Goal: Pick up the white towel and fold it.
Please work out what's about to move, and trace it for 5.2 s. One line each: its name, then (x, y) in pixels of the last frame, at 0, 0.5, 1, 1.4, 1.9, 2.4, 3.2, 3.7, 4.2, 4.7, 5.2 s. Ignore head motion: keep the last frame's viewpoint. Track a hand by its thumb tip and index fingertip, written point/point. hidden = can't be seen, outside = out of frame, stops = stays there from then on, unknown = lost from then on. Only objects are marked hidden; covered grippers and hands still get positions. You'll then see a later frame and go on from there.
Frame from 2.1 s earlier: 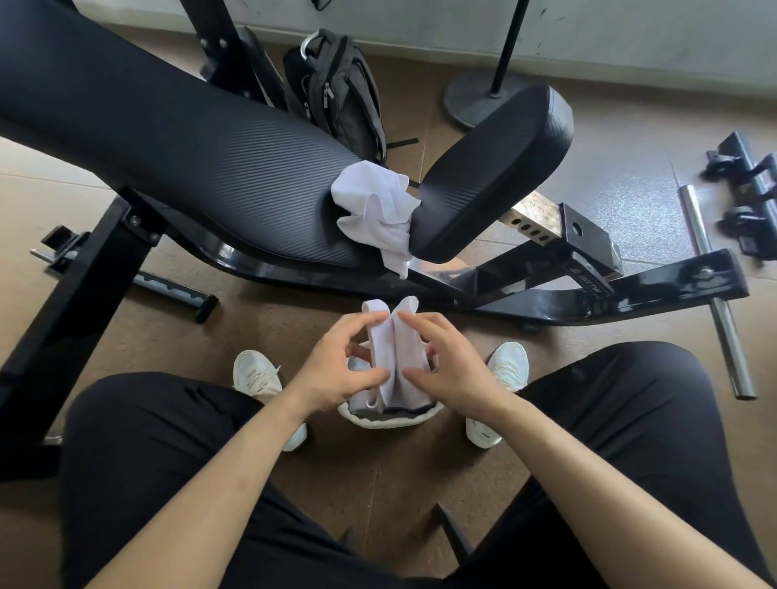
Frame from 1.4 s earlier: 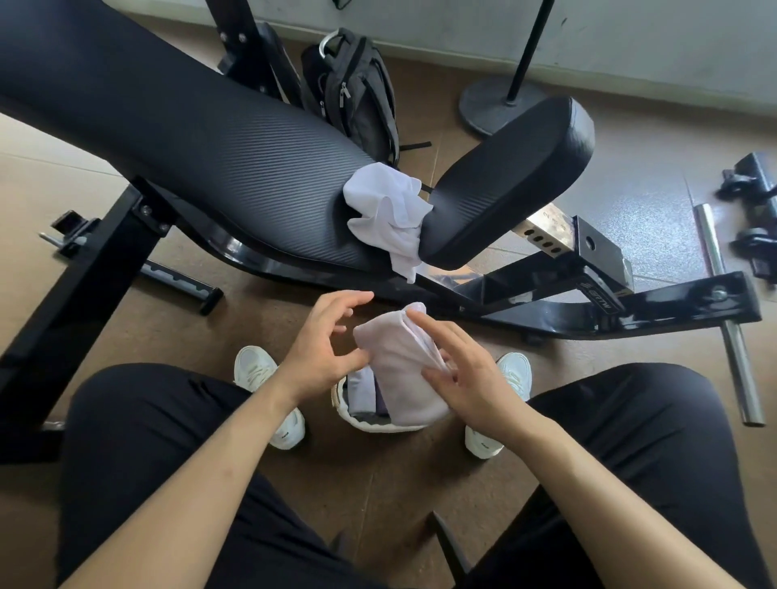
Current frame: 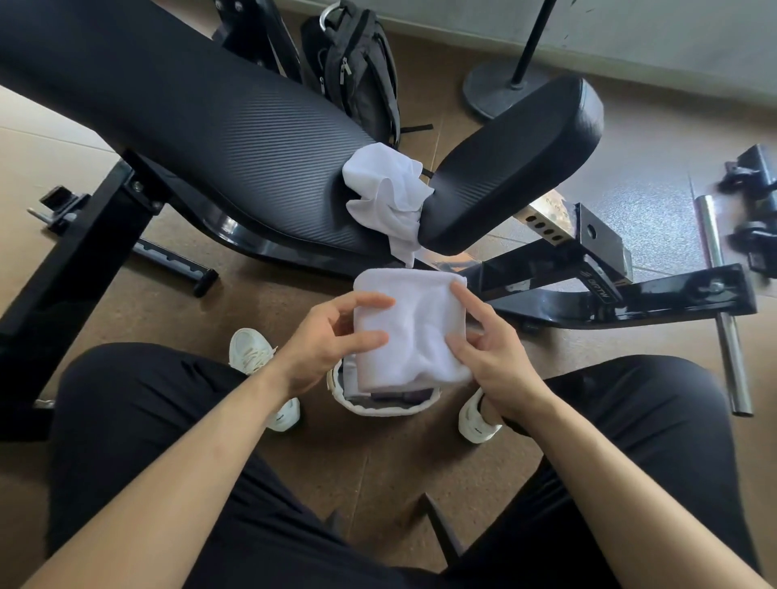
white towel: (410, 328) (403, 335) (401, 339) (398, 338) (389, 353) (378, 383) (385, 373) (363, 375) stops
left hand: (389, 338)/(391, 304) (406, 385)/(394, 295) (390, 349)/(374, 277) (395, 340)/(376, 288) (379, 307)/(378, 308) (372, 330)/(366, 335) (333, 350)/(333, 352) (333, 354)/(335, 368) (334, 354)/(334, 366) (336, 357)/(334, 359) (328, 329)/(331, 326)
right hand: (447, 335)/(455, 285) (427, 354)/(439, 290) (422, 360)/(418, 296) (394, 365)/(409, 297) (401, 371)/(402, 304) (381, 419)/(369, 339) (382, 378)/(390, 338) (366, 384)/(372, 349) (370, 388)/(361, 352) (377, 387)/(367, 346) (383, 333)/(383, 330)

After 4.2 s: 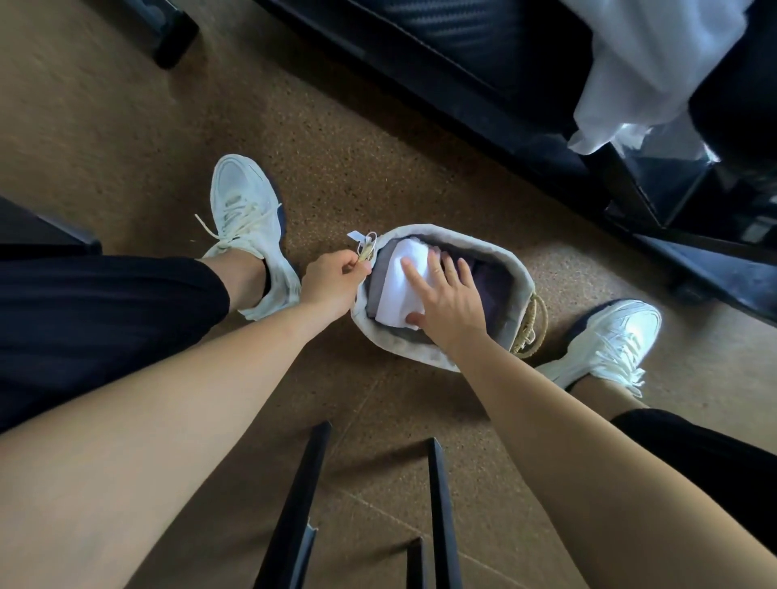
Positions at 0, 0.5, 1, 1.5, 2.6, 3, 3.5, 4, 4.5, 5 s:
white towel: (656, 49) (656, 49) (656, 49) outside (521, 165) (412, 368) (451, 375) (451, 455) (542, 374) (556, 353)
left hand: (366, 259)/(362, 275) (368, 271)/(364, 265) (359, 254)/(368, 242) outside outside (189, 280)/(221, 316) unknown
right hand: (407, 314)/(410, 258) (417, 322)/(422, 256) (466, 288)/(467, 277) outside outside outside outside outside outside outside

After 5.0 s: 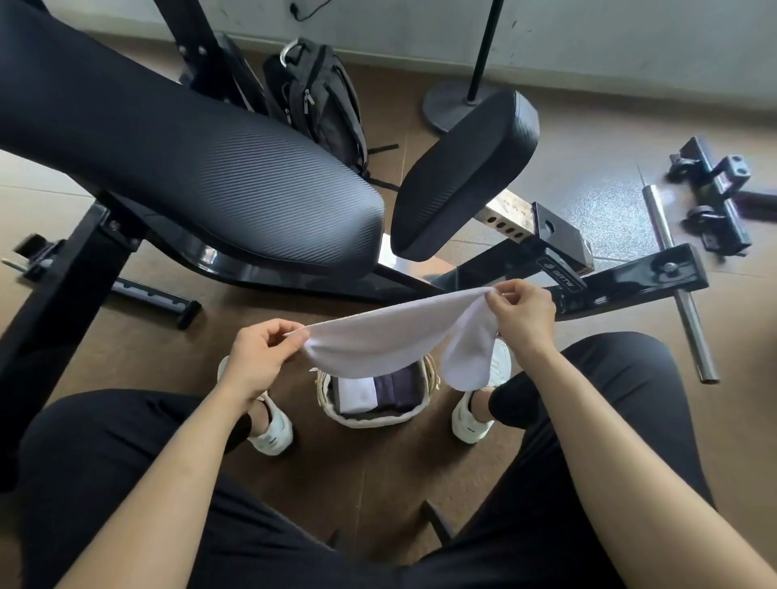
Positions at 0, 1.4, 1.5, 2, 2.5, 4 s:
white towel: (401, 336) (373, 382) (373, 380) (372, 365) (353, 352) (372, 389)
left hand: (305, 334)/(307, 334) (365, 343)/(374, 330) (365, 342)/(375, 329) (355, 335)/(362, 326) (283, 316)/(291, 308) (277, 334)/(283, 327)
right hand: (490, 290)/(491, 289) (375, 343)/(377, 341) (376, 338)/(379, 336) (377, 357)/(377, 351) (417, 357)/(423, 351) (458, 322)/(457, 322)

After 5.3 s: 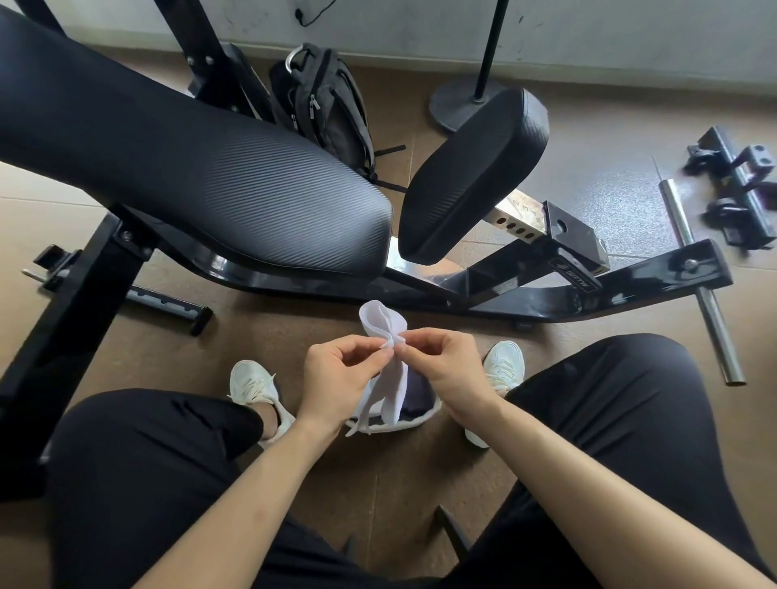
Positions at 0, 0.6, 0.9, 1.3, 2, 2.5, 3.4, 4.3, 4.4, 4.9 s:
white towel: (385, 361) (400, 363) (406, 363) (389, 353) (419, 367) (393, 380) (385, 373) (416, 327) (410, 337) (392, 359)
left hand: (387, 348)/(386, 338) (385, 365)/(371, 315) (363, 361)/(363, 346) (361, 332)/(358, 326) (411, 360)/(406, 337) (404, 359)/(397, 340) (384, 355)/(382, 330) (340, 334)/(335, 348) (334, 326)/(326, 345) (351, 336)/(351, 333)
right hand: (394, 345)/(391, 340) (410, 341)/(408, 333) (425, 335)/(424, 328) (437, 325)/(438, 319) (411, 344)/(410, 337) (409, 342)/(410, 338) (388, 341)/(390, 337) (496, 277)/(498, 281) (487, 288)/(489, 290) (425, 323)/(429, 313)

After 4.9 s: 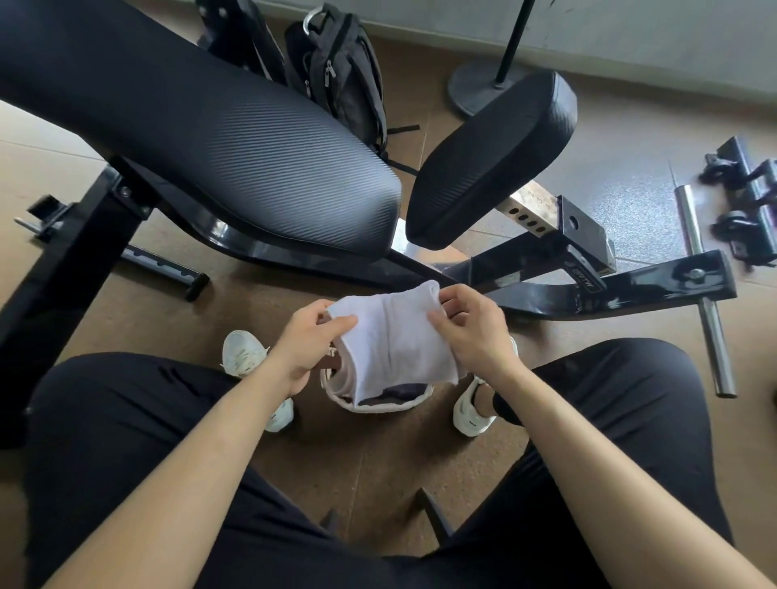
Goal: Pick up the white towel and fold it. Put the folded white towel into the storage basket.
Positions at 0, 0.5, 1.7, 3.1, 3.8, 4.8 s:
white towel: (391, 341) (386, 352) (397, 328) (388, 346) (389, 377) (398, 361)
left hand: (352, 315)/(352, 312) (378, 323)/(375, 313) (387, 360)/(372, 309) (383, 346)/(382, 319) (403, 379)/(384, 339) (366, 380)/(371, 350)
right hand: (428, 308)/(433, 298) (386, 337)/(394, 318) (422, 327)/(437, 280) (395, 331)/(401, 315) (390, 375)/(394, 342) (405, 377)/(397, 346)

